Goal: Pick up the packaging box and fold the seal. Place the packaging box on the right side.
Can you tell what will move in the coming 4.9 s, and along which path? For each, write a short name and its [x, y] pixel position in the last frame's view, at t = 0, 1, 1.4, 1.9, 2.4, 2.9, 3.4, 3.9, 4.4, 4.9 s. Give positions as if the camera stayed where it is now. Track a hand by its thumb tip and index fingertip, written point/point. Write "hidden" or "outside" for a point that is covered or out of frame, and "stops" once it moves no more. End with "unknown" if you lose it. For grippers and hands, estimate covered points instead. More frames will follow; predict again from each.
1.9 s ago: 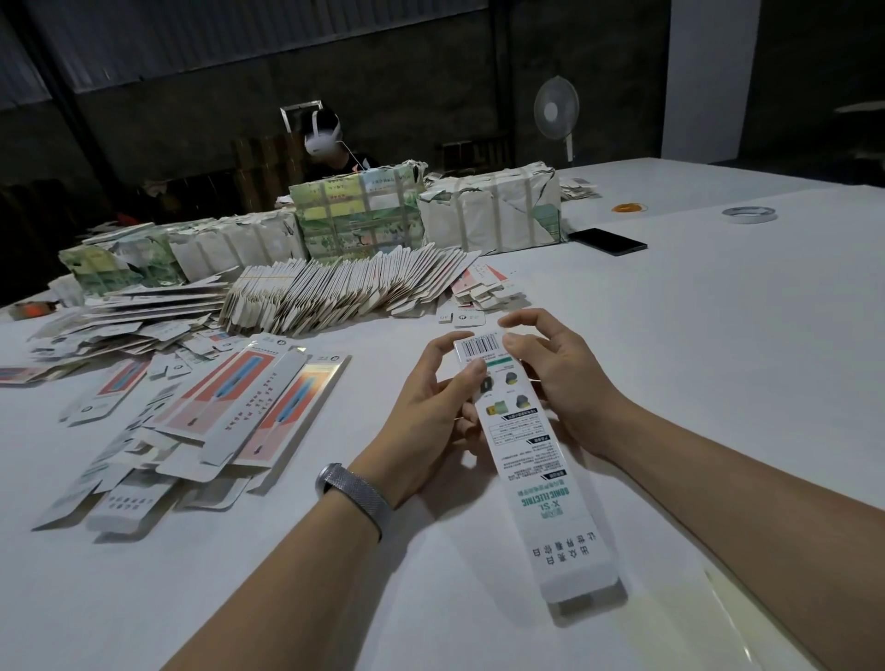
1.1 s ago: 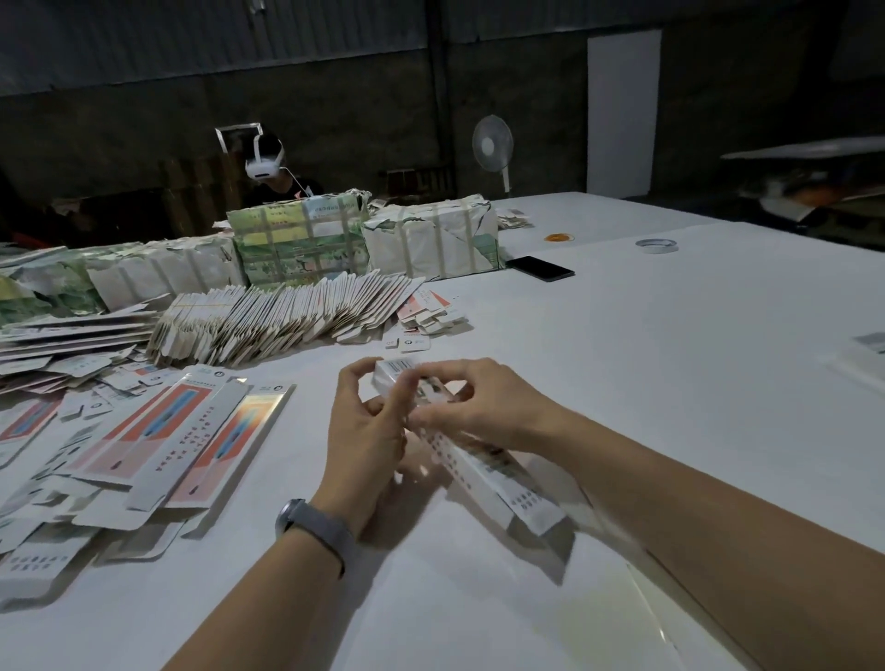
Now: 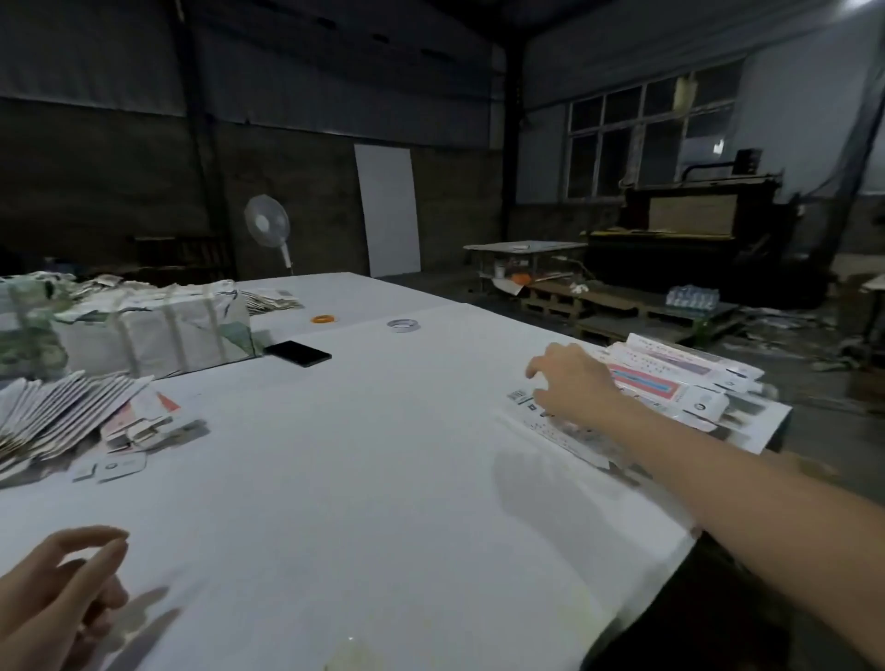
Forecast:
white printed packaging box: hidden outside outside outside outside outside [63, 586] [43, 606] [50, 623] [36, 654]
left hand: [110, 574]/[128, 571] outside outside outside outside outside [56, 540]/[55, 514] [56, 532]/[74, 502] [50, 526]/[72, 515] [7, 528]/[32, 511]
right hand: [538, 386]/[526, 375] [99, 564]/[74, 575] [106, 558]/[78, 570] [105, 562]/[76, 577] [104, 561]/[76, 569] [69, 521]/[62, 526] [113, 470]/[74, 490] [81, 501]/[88, 463] [99, 491]/[93, 465] [74, 512]/[64, 488]

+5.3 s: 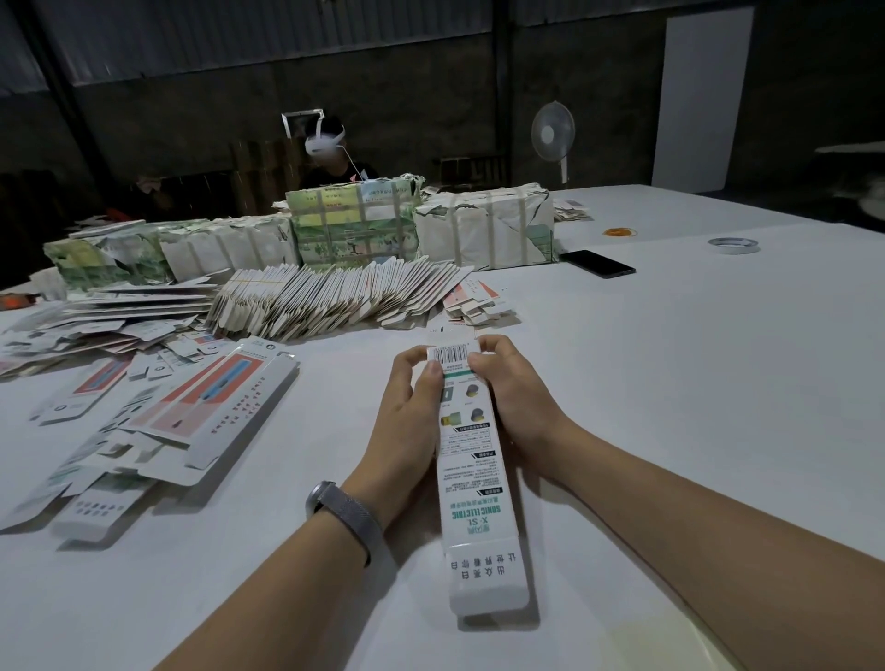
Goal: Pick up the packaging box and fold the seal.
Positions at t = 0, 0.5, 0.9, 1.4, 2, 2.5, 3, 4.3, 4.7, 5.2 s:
white printed packaging box: [472, 468] [473, 473] [474, 474] [475, 490] [477, 493] [482, 495] [483, 495] [486, 457] [505, 405] outside
left hand: [432, 360]/[442, 354] [439, 362]/[447, 360] [438, 364]/[447, 354] [457, 370]/[468, 362] [456, 374]/[471, 368] [465, 373]/[472, 365] [468, 372]/[472, 351] [448, 368]/[446, 344] [428, 343]/[411, 340] [440, 373]/[443, 363]
right hand: [468, 357]/[459, 354] [466, 359]/[467, 358] [467, 359]/[479, 346] [465, 346]/[466, 358] [467, 368]/[466, 366] [468, 368]/[467, 367] [470, 363]/[467, 361] [472, 348]/[474, 339] [461, 395]/[468, 330] outside

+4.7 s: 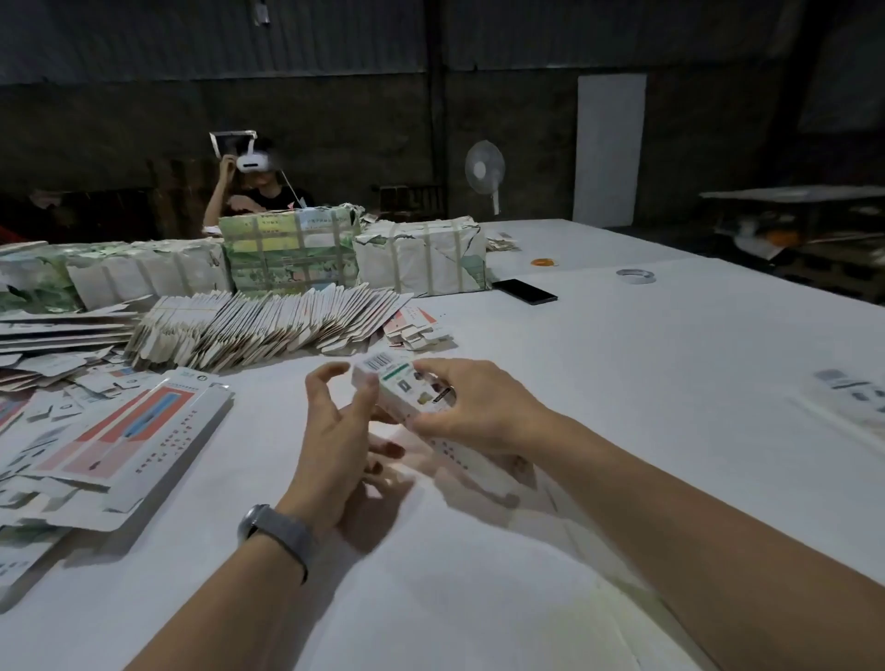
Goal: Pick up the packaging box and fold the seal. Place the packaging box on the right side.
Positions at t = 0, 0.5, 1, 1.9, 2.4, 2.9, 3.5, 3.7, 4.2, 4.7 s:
white printed packaging box: [445, 422] outside outside hidden hidden hidden hidden hidden hidden hidden
white printed packaging box: [135, 434] hidden hidden [135, 432] [349, 377] [402, 416] [381, 439] [400, 442] [414, 448] [406, 457]
left hand: [373, 367]/[356, 365] [384, 396]/[387, 386] [403, 432]/[416, 423] [187, 453]/[187, 410] [331, 390]/[337, 353] [373, 374]/[410, 374] [332, 365]/[394, 378] [365, 370]/[414, 382] [380, 374]/[410, 380] [370, 373]/[385, 377]
right hand: [405, 415]/[411, 354] outside [777, 366]/[767, 344] [402, 425]/[391, 426] [397, 395]/[391, 391] [404, 384]/[398, 383] [382, 399]/[376, 424] [402, 381]/[384, 391] [414, 390]/[386, 386] [402, 393]/[374, 390]

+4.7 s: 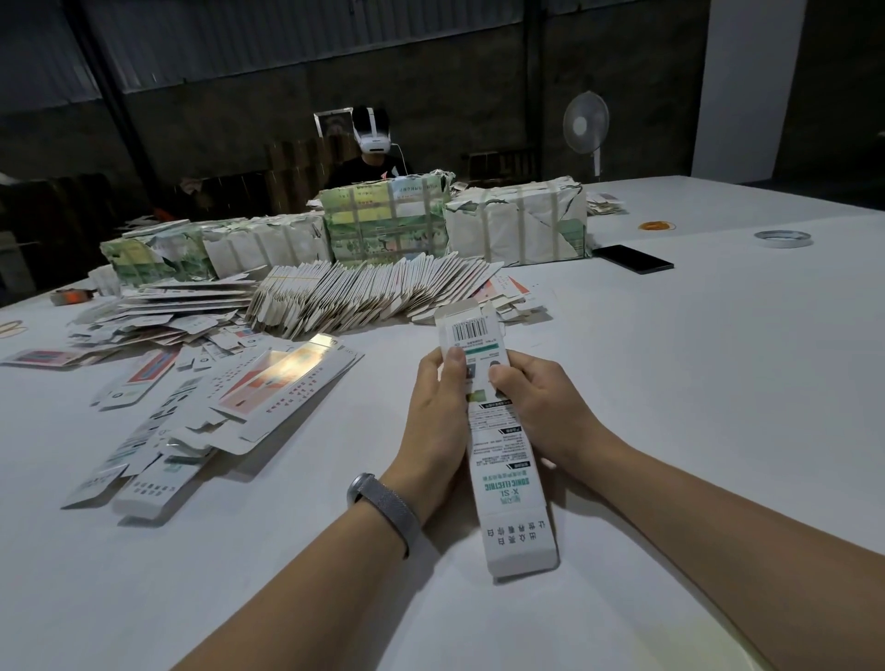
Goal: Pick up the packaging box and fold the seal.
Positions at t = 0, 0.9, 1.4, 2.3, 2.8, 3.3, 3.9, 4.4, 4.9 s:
white printed packaging box: [495, 437] [510, 456] [516, 466] [517, 468] [524, 475] [518, 478] [523, 484] [524, 492] [508, 499]
left hand: [457, 344]/[472, 349] [475, 361]/[472, 340] [481, 362]/[480, 341] [488, 368]/[476, 343] [489, 368]/[490, 348] [485, 360]/[491, 355] [495, 365]/[496, 355] [505, 370]/[500, 359] [514, 378]/[501, 353]
right hand: [490, 367]/[461, 362] [498, 370]/[467, 367] [501, 358]/[489, 331] [503, 362]/[516, 334] [503, 365]/[493, 346] [500, 363]/[489, 353] [499, 346]/[501, 356] [496, 373]/[502, 369] [507, 365]/[506, 364]

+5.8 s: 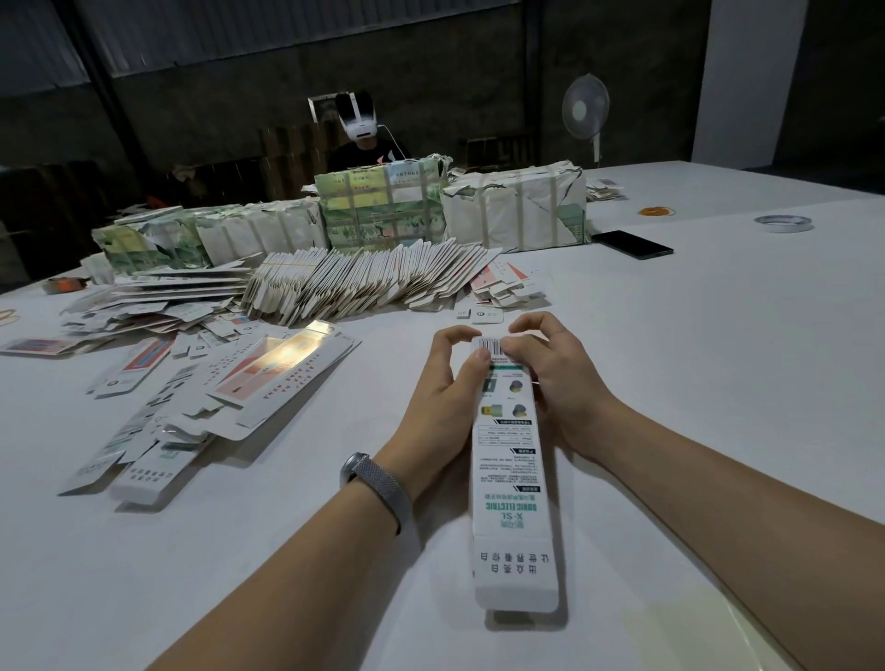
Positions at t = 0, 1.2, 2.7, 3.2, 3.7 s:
white printed packaging box: [509, 468] [512, 465] [526, 442] [630, 424] hidden
left hand: [482, 349]/[482, 340] [483, 347]/[481, 340] [480, 335]/[446, 343] [446, 342]/[457, 345] unknown
right hand: [501, 341]/[508, 336] [498, 335]/[518, 345] [458, 393]/[459, 341] [562, 385]/[573, 320] unknown

